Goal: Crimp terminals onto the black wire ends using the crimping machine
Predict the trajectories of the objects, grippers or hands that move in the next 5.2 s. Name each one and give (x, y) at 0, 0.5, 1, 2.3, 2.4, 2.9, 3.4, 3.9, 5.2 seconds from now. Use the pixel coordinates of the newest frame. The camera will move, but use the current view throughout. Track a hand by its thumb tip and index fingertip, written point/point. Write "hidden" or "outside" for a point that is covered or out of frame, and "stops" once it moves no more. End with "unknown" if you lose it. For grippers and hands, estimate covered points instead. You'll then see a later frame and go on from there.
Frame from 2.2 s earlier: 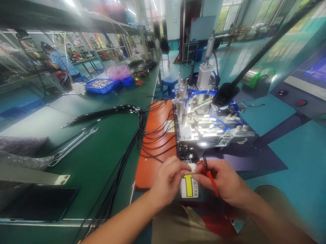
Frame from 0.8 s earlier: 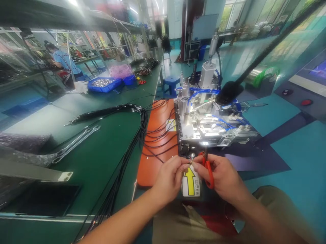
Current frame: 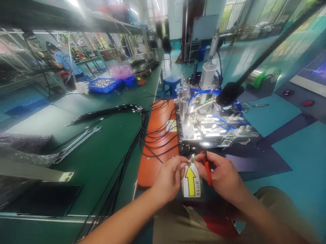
red-handled scissors: (207, 167) (215, 169) (205, 165) (199, 168) (199, 169) (199, 169) (202, 167) (203, 169) (203, 165)
left hand: (185, 164)/(190, 168) (187, 165)/(191, 169) (187, 169)/(191, 174) (186, 165)/(189, 166) (186, 165)/(189, 167) (187, 167)/(190, 169) (188, 167)/(192, 167) stops
right hand: (196, 164)/(196, 167) (201, 168)/(198, 165) (191, 161)/(195, 168) (196, 169)/(202, 171) (196, 168)/(202, 171) (196, 168)/(202, 171) (203, 166)/(206, 171) (200, 168)/(206, 170) (205, 163)/(206, 166)

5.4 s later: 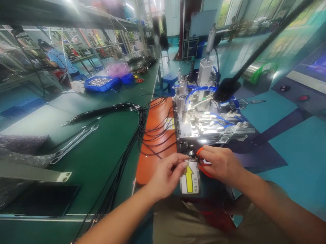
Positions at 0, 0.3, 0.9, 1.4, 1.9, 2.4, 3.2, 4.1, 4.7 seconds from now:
red-handled scissors: (201, 161) (201, 161) (200, 161) (201, 160) (225, 176) (232, 167) (240, 155) stops
left hand: (187, 165)/(190, 161) (187, 164)/(190, 161) (187, 163)/(190, 162) (187, 163)/(190, 162) (186, 164)/(185, 154) (190, 167)/(184, 165) (190, 167)/(184, 159) (187, 165)/(188, 163) (186, 165)/(187, 164)
right hand: (202, 160)/(203, 163) (201, 160)/(203, 162) (201, 159)/(204, 163) (203, 158)/(205, 162) (224, 176)/(227, 176) unknown

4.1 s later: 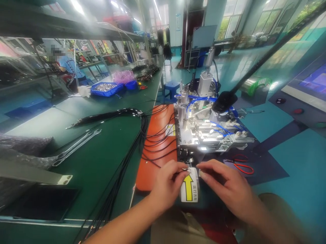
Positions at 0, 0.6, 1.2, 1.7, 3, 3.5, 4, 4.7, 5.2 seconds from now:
black wire: (151, 161) (152, 162) (152, 161) (151, 161) (152, 163) (153, 161) (154, 157) stops
left hand: (187, 172)/(188, 171) (186, 173)/(187, 172) (187, 173)/(189, 176) (185, 171)/(187, 171) (187, 174)/(191, 176) (188, 173)/(192, 170) (184, 160)/(191, 161) (183, 159)/(189, 159) (184, 160)/(189, 159)
right hand: (202, 175)/(197, 170) (195, 174)/(190, 167) (193, 169)/(193, 175) (194, 166)/(192, 170) (196, 168)/(198, 177) (197, 165)/(201, 175) (198, 157)/(199, 166) (196, 157)/(196, 165) (195, 158)/(195, 165)

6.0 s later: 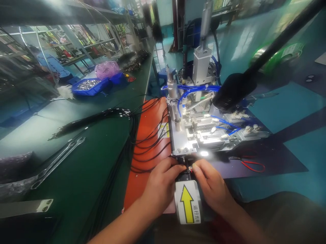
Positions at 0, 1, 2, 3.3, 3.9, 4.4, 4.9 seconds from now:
right hand: (195, 166)/(195, 175) (195, 166)/(195, 175) (195, 168)/(191, 169) (197, 173)/(193, 171) (196, 173)/(191, 174) (196, 172)/(193, 176) (195, 171)/(195, 175)

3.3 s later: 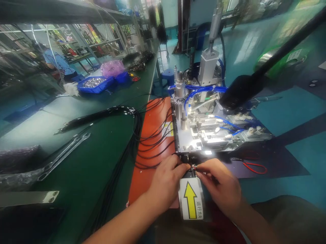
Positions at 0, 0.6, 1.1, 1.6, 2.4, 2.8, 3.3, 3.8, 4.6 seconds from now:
black wire: (147, 167) (145, 170) (144, 170) (144, 170) (140, 172) (141, 173) (140, 174) (138, 178) (136, 178)
left hand: (186, 170)/(189, 168) (185, 171)/(189, 169) (187, 172)/(190, 169) (186, 171)/(190, 169) (186, 170)/(191, 170) (187, 171)/(190, 171) (187, 174)/(189, 175) (181, 173)/(187, 171) (174, 170)/(180, 176)
right hand: (200, 171)/(197, 169) (199, 171)/(195, 171) (199, 170)/(197, 173) (199, 169)/(198, 173) (197, 167)/(196, 169) (197, 166)/(197, 168) (198, 164)/(199, 173) stops

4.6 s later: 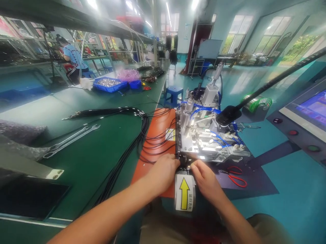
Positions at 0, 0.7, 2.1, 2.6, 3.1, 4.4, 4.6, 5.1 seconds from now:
black wire: (148, 161) (150, 160) (165, 161) (165, 161) (165, 161) hidden hidden hidden
left hand: (174, 166)/(178, 172) (174, 167)/(180, 171) (157, 152)/(158, 155) (131, 151)/(127, 149) (128, 148)/(122, 151) (168, 154)/(170, 152) (172, 171)/(182, 172) (191, 178)/(191, 180)
right hand: (192, 165)/(194, 173) (192, 165)/(193, 174) (183, 210)/(182, 216) (171, 208)/(170, 214) (171, 212)/(169, 217) (172, 221)/(167, 196) (183, 216)/(179, 197) (203, 185)/(203, 174)

